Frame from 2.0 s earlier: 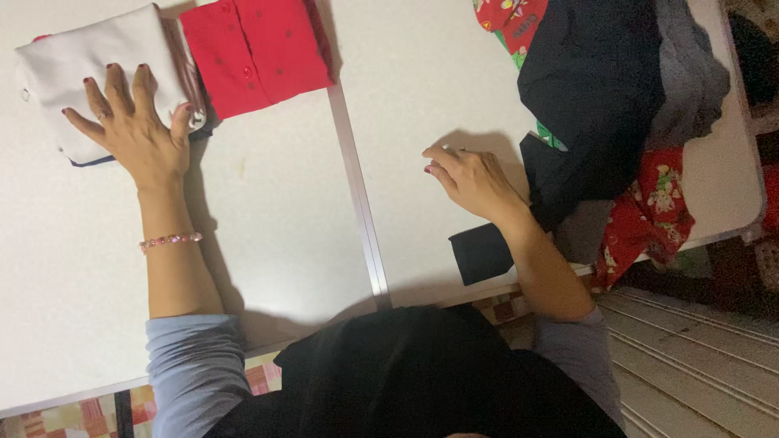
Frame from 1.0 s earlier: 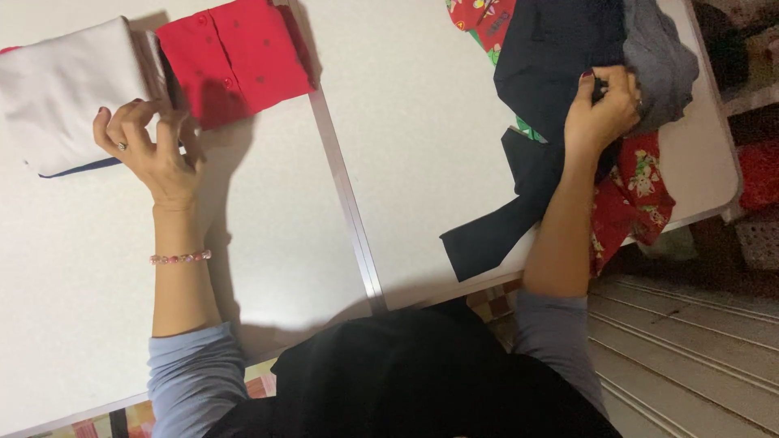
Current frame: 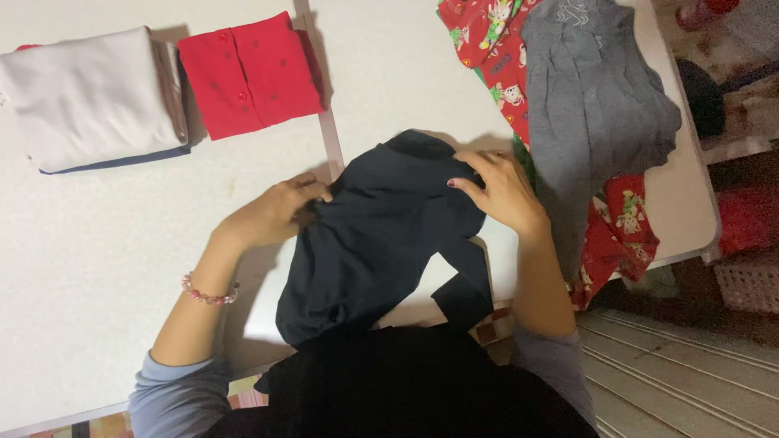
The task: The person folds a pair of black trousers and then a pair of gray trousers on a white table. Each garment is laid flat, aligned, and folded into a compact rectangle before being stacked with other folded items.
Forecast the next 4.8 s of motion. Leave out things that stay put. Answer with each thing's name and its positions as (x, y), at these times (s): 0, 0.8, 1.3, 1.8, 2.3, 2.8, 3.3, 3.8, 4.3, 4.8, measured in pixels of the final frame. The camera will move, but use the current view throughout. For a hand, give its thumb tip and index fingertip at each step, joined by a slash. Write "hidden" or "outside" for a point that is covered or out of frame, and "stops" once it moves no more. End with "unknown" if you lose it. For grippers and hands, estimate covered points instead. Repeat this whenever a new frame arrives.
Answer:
black long-sleeved garment: (380, 231) (370, 240) (370, 247) (377, 238) (353, 210) (351, 202) (349, 195) (346, 214) (344, 212) (352, 217)
left hand: (314, 217)/(334, 198) (348, 241)/(345, 236) (317, 247)/(278, 251) (237, 288)/(226, 252) (169, 169)/(110, 122) (242, 162)/(212, 117) (165, 133)/(153, 125) (304, 241)/(305, 189) (313, 262)/(324, 191) (311, 246)/(318, 183)
right hand: (449, 179)/(454, 156) (449, 191)/(450, 183) (616, 205)/(618, 160) (675, 178)/(646, 152) (575, 139)/(596, 104) (480, 168)/(488, 131) (562, 123)/(572, 101) (373, 264)/(355, 275) (369, 263)/(352, 288) (395, 196)/(384, 167)

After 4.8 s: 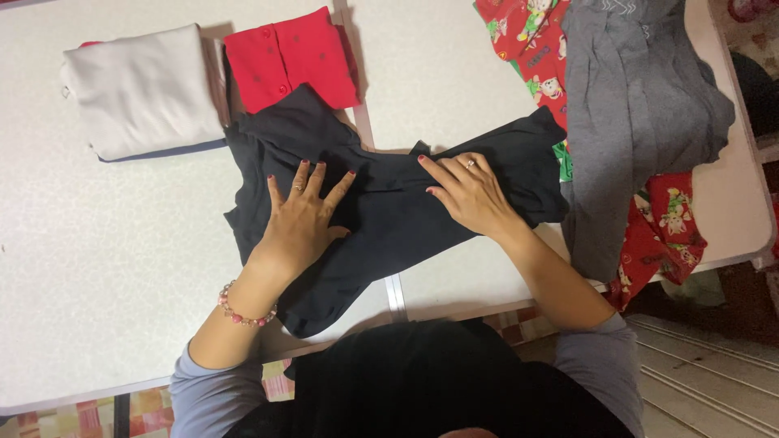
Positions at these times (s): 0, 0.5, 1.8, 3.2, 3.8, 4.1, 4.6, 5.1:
black long-sleeved garment: (383, 207) (376, 207) (373, 178) (366, 182) (377, 178) (365, 192) (347, 215) (374, 194)
left hand: (344, 234)/(353, 172) (280, 144)/(245, 119) (258, 200)/(244, 171) (249, 234)/(234, 191) (288, 283)/(284, 275) (210, 301)/(220, 295) (165, 265)/(118, 228) (349, 270)/(306, 242)
right hand: (428, 186)/(418, 158) (479, 153)/(489, 150) (497, 209)/(510, 177) (524, 146)/(577, 94) (524, 224)/(526, 211) (598, 211)/(582, 201) (610, 136)/(629, 103) (510, 201)/(518, 176)

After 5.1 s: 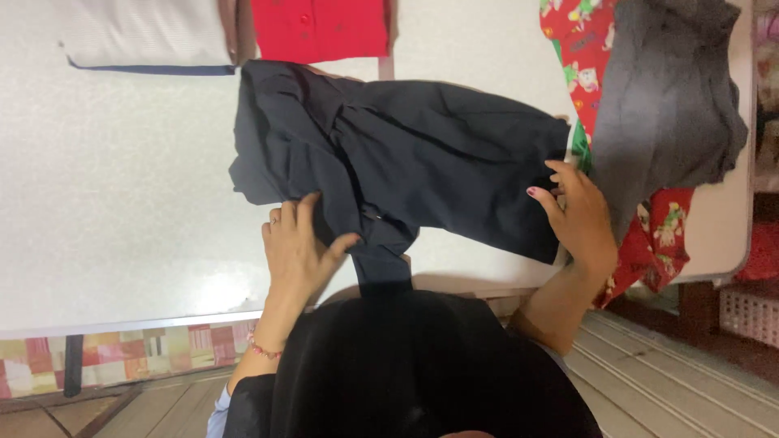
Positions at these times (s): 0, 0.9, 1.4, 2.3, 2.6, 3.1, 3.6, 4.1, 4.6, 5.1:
black long-sleeved garment: (396, 158) (374, 178) (382, 210) (407, 69) (409, 136) (408, 141) (400, 146) (392, 162) (395, 166) (401, 153)
left hand: (360, 235)/(316, 198) (104, 302)/(98, 284) (304, 261)/(287, 211) unknown
right hand: (532, 190)/(544, 165) (662, 185)/(664, 187) (498, 247)/(500, 225) (712, 98)/(646, 110) (572, 199)/(557, 192) (530, 216)/(540, 200) (530, 223)/(547, 201) (527, 275)/(525, 268) (573, 94)/(571, 73) (604, 64)/(603, 64)

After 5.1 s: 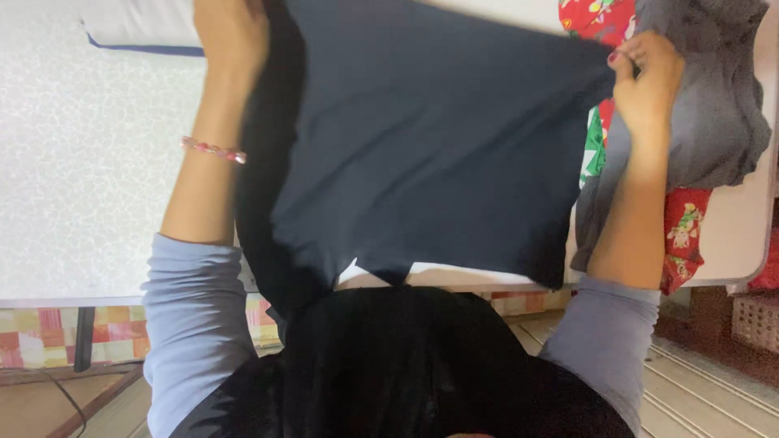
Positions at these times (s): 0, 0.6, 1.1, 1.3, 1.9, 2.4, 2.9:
black long-sleeved garment: (408, 146) (402, 148) (400, 156) (399, 154) (402, 131) (409, 116) (403, 131)
left hand: (288, 15)/(280, 4) (216, 213)/(207, 231) (289, 306)/(276, 307) (253, 337)/(264, 323) (146, 172)/(157, 150) (241, 107)/(205, 81) (227, 156)/(214, 169)
right hand: (617, 60)/(616, 60) (541, 220)/(547, 195) (516, 284)/(527, 255) (543, 267)/(539, 257) (589, 192)/(590, 193) (573, 163)/(589, 145) (598, 178)/(600, 172)

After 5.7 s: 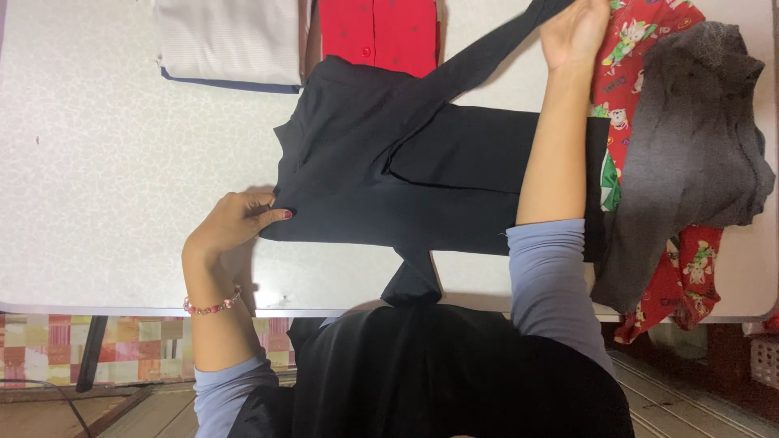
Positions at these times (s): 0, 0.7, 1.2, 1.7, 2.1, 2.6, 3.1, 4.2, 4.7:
black long-sleeved garment: (420, 164) (428, 167) (432, 167) (431, 177) (437, 176) (436, 181) (445, 177) stops
left hand: (290, 207)/(279, 218) (291, 216)/(286, 219) (288, 214)/(273, 219) (287, 219)/(270, 222) (279, 211)/(259, 228) (272, 223)/(271, 223) (273, 229)/(270, 222) (331, 88)/(318, 70) (318, 88)/(290, 81)
right hand: outside outside/(603, 19) (636, 21)/(646, 3) (710, 102)/(712, 67) (692, 184)/(693, 191) (640, 235)/(646, 211) (585, 228)/(625, 185) (574, 135)/(571, 109) (607, 140)/(609, 137)

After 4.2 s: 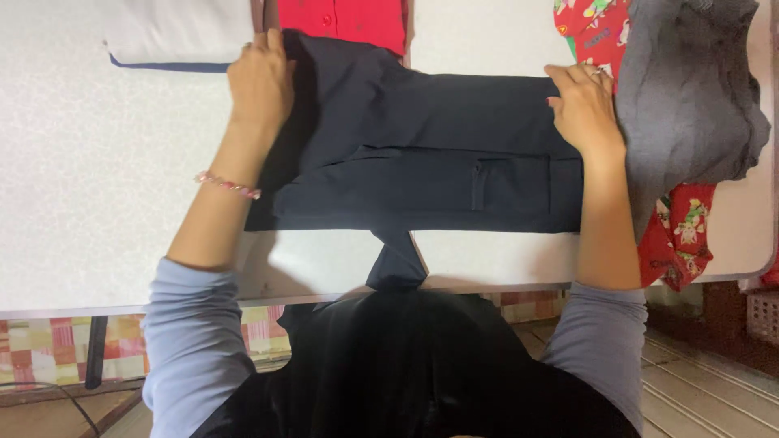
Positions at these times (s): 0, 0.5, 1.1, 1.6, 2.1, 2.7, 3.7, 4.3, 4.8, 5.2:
black long-sleeved garment: (414, 148) (412, 149) (401, 178) (403, 186) (395, 182) (403, 178) (409, 176) (408, 155) (403, 165) (408, 159)
left hand: (293, 67)/(277, 47) (274, 67)/(241, 61) (266, 189)/(265, 168) (268, 197)/(266, 179) (265, 196)/(266, 181) (266, 184)/(261, 183) (262, 153)/(245, 159) (252, 137)/(244, 120) (286, 199)/(283, 194) (286, 206)/(286, 202)
right hand: (554, 98)/(549, 70) (587, 100)/(589, 96) (507, 123)/(504, 116) (382, 110)/(363, 101) (390, 64)/(385, 65) (482, 25)/outside (552, 189)/(563, 162) (582, 111)/(574, 102) (545, 181)/(554, 172) (560, 177)/(566, 174)

